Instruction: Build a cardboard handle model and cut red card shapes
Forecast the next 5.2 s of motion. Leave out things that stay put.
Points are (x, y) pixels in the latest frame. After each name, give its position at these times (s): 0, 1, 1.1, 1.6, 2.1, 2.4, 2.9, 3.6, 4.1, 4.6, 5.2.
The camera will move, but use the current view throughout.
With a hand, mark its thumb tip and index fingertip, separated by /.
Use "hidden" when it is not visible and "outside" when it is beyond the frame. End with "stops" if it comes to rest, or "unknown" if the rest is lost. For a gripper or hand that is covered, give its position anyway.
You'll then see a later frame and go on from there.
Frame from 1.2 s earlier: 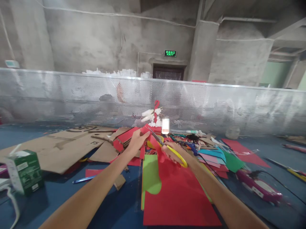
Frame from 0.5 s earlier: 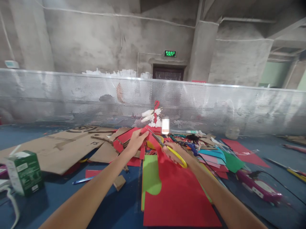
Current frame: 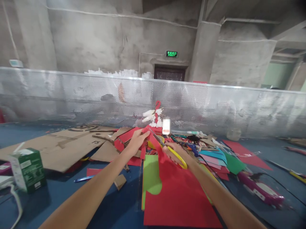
yellow-handled scissors: (169, 149) (170, 146) (171, 145) (176, 147) stops
small red card cutout: hidden (150, 136) (150, 138) (146, 141) stops
right hand: (161, 149)/(166, 153) (163, 146)/(166, 150) (164, 146)/(167, 149) (173, 152)/(173, 152) stops

